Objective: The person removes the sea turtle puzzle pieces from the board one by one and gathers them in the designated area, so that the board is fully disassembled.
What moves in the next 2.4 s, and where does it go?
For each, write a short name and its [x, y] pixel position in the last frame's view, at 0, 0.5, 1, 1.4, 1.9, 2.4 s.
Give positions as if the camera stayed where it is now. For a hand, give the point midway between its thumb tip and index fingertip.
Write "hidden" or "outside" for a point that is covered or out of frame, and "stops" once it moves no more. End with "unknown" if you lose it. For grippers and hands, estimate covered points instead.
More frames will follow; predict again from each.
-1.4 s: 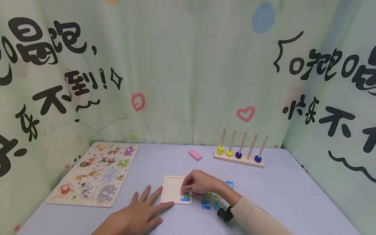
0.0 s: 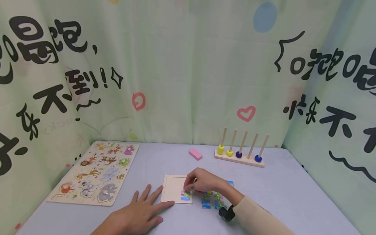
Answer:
blue and green jigsaw corner piece: [186, 196] [185, 196] [196, 196] [213, 199] [230, 206] hidden
right hand: [191, 188] [191, 188] [201, 186] [217, 190] [233, 196] unknown

